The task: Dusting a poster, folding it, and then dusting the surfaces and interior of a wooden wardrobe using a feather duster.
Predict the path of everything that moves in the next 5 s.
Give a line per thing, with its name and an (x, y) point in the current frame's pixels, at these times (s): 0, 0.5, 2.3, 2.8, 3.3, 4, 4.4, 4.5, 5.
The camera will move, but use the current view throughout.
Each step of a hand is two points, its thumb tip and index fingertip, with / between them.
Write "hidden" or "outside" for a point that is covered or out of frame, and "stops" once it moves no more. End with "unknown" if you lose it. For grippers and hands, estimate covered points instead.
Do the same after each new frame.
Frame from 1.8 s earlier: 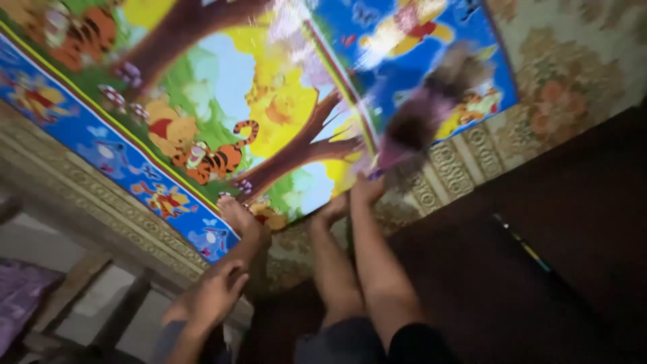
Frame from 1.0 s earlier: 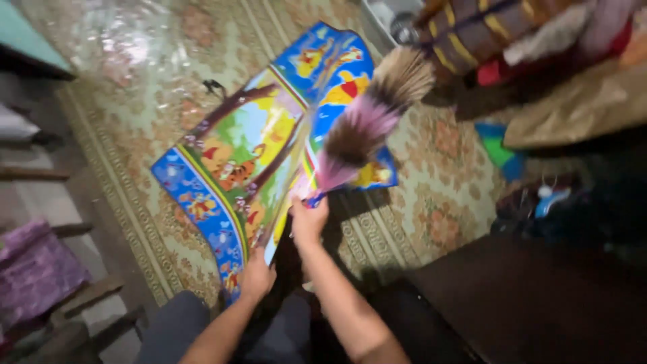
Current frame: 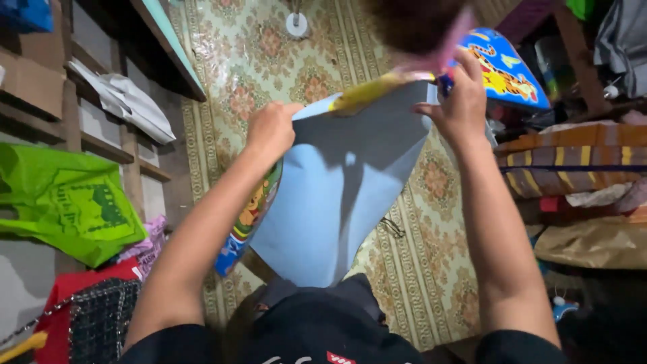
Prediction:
pink and brown feather duster: (425, 25) outside outside outside outside outside outside outside outside
Winnie the Pooh poster: (349, 157) (321, 119) hidden hidden outside outside stops
left hand: (275, 122)/(305, 114) (278, 74)/(268, 65) unknown
right hand: (411, 108)/(439, 72) outside outside outside outside outside outside outside outside

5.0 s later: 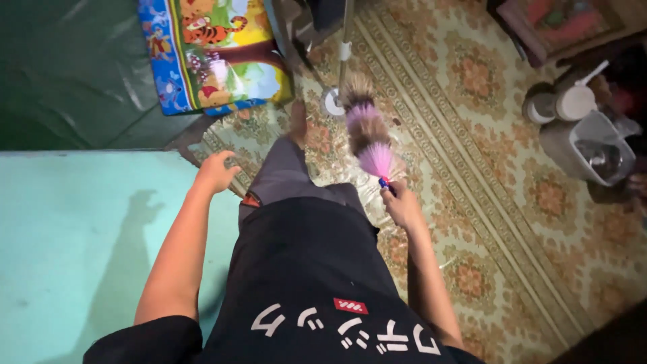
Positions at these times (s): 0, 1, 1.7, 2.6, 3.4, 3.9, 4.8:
pink and brown feather duster: (368, 131) (364, 91) (467, 205) outside outside outside outside
left hand: (239, 165)/(233, 153) (275, 78)/(282, 72) (392, 160)/(401, 154) outside outside outside outside
right hand: (382, 190)/(384, 189) (346, 149)/(346, 151) (417, 243)/(417, 237) (577, 214)/(566, 216) outside outside outside

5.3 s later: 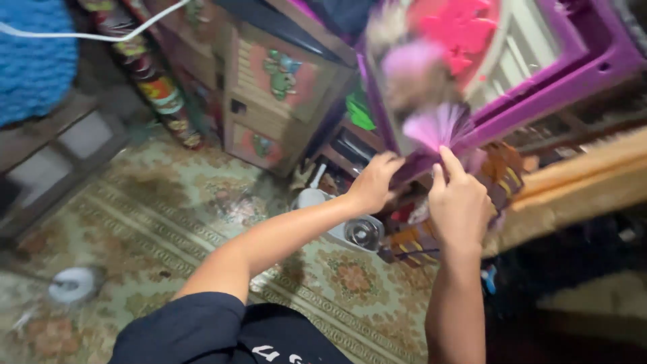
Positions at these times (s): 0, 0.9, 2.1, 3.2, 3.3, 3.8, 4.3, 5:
pink and brown feather duster: (420, 89) (389, 76) (455, 83) (314, 113) (272, 148) (293, 136) (330, 90) (298, 89)
single-panel wardrobe door with purple back: (470, 45) (229, 67) stops
two-panel wardrobe door with black top: (271, 106) (271, 106) (269, 116) (294, 156) (304, 154) (302, 163) (292, 163) (304, 175)
left hand: (401, 187)/(404, 166) (249, 166)/(251, 154) (221, 53)/(214, 31) (265, 163)/(265, 147) (267, 168)/(266, 155) (264, 182)/(260, 151) (261, 181)/(258, 148) (282, 216)/(285, 165)
right hand: (441, 166)/(445, 148) (387, 163)/(397, 144) (409, 161)/(420, 149) (332, 177)/(332, 166) (326, 185)/(324, 173) (333, 196)/(332, 182) (345, 156)/(361, 150) (321, 78)/(331, 83)

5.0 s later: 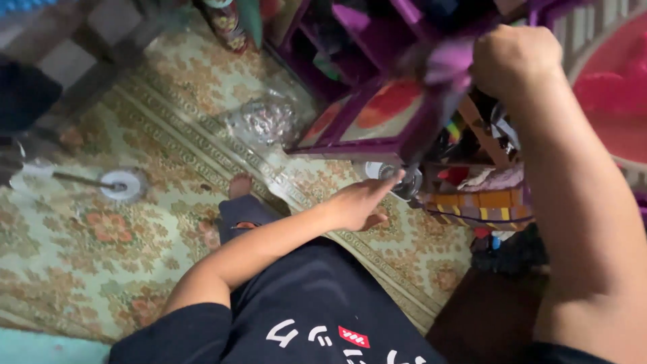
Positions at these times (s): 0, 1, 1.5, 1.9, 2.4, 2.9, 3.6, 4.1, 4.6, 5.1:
pink and brown feather duster: (440, 66) (491, 76) (376, 161) (357, 124) (400, 101) (353, 115) (330, 109) (350, 121) (360, 112) (369, 130)
two-panel wardrobe door with black top: (364, 119) (388, 121) (407, 112) (389, 88) (398, 83) (430, 116) (422, 111) (409, 86) (422, 58) (406, 65)
left hand: (384, 220)/(403, 170) (390, 193)/(426, 173) (352, 151)/(375, 120) (337, 98)/(351, 49) (358, 111)/(357, 71) (369, 160)/(380, 133) (361, 147)/(366, 113) (353, 109)/(355, 73) (348, 64)/(354, 36) (330, 52)/(337, 20)
right hand: (482, 64)/(489, 70) (482, 155)/(487, 147) (358, 182)/(346, 185) (331, 155)/(326, 165) (361, 138)/(342, 139) (332, 144)/(325, 133) (301, 133)/(287, 138) (314, 133)/(297, 134) (325, 159)/(310, 164) (359, 194)/(347, 201)

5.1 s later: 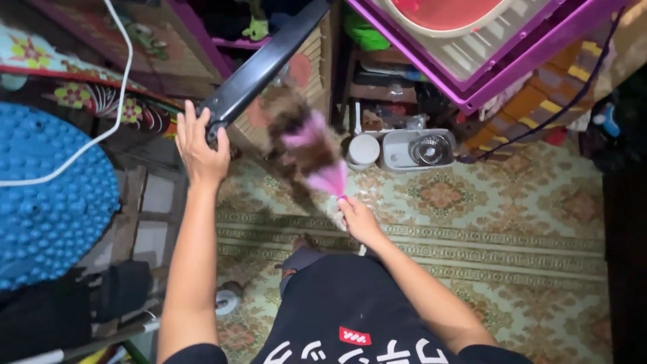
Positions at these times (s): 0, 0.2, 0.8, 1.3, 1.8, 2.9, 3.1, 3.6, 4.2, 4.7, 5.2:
pink and brown feather duster: (308, 150) (280, 180) (323, 135) (321, 126) (354, 103) (292, 157) (281, 146) (264, 162) (285, 152) (338, 129) (288, 168)
two-panel wardrobe door with black top: (281, 91) (274, 111) (270, 107) (268, 107) (270, 109) (271, 111) (281, 104) (272, 115) (265, 121) (252, 138) (249, 137)
left hand: (222, 131)/(207, 111) (212, 125)/(198, 105) (204, 123)/(194, 99) (205, 126)/(194, 102) (205, 125)/(194, 103) (221, 147)/(196, 110) (218, 147)/(200, 112) (227, 139)/(216, 146) (208, 129)/(205, 134) (211, 138)/(212, 144) (209, 139)/(212, 149)
right hand: (338, 201)/(337, 212) (339, 205)/(341, 213) (345, 194)/(347, 202) (345, 189)/(348, 196) (369, 163)/(368, 166) (349, 196)/(355, 205) (341, 185)/(341, 193) (330, 168)/(332, 164) (349, 165)/(352, 163) (353, 160)/(358, 164) (335, 187)/(331, 178)

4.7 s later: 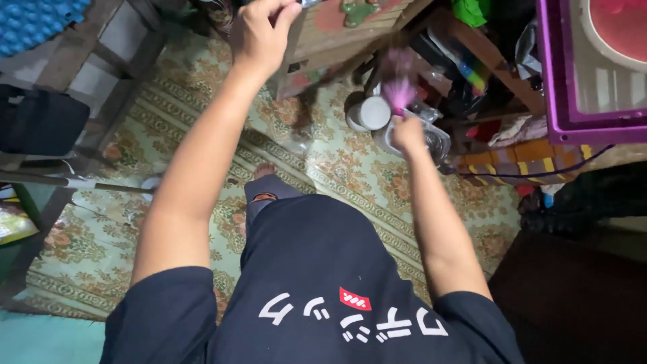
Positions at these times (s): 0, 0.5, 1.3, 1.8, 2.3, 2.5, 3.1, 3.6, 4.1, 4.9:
pink and brown feather duster: (397, 79) (330, 91) (334, 130) (336, 137) (385, 107) (392, 102) (384, 77) (410, 57) (458, 23) (340, 73)
two-panel wardrobe door with black top: (339, 35) (337, 31) (386, 51) (387, 65) (370, 43) (368, 36) (363, 17) (357, 2) (359, 8) (373, 21)
left hand: (295, 4)/(288, 13) (292, 3)/(284, 18) (345, 76)/(343, 70) (352, 91)/(344, 82) (323, 49)/(319, 39) (313, 38)/(309, 26) outside outside outside (272, 71)/(268, 53)
right hand: (393, 119)/(393, 125) (369, 136)/(367, 126) (352, 170)/(348, 166) (350, 170)/(350, 165) (372, 156)/(373, 151) (374, 149)/(378, 142) (398, 138)/(398, 126) (416, 141)/(423, 126) (438, 129)/(454, 112) (395, 167)/(391, 144)

